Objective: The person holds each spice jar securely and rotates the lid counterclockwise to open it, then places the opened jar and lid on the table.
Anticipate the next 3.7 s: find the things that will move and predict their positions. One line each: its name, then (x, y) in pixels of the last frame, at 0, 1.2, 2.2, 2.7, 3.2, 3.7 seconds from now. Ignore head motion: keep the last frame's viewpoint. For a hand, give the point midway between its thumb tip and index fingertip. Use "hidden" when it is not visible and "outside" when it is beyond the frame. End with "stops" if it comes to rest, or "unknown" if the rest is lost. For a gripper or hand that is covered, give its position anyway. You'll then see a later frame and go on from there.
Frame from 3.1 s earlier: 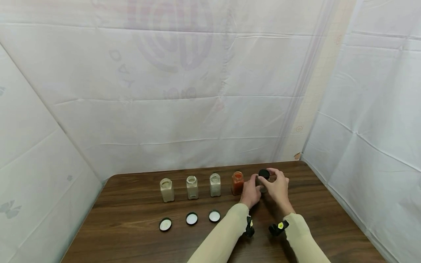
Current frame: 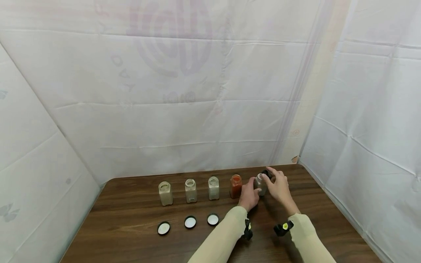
black jar lid with white liner: (266, 174) (270, 174) (270, 177) (269, 176) (270, 178) (272, 181)
right hand: (260, 171) (261, 172) (263, 176) (263, 176) (264, 177) (266, 180)

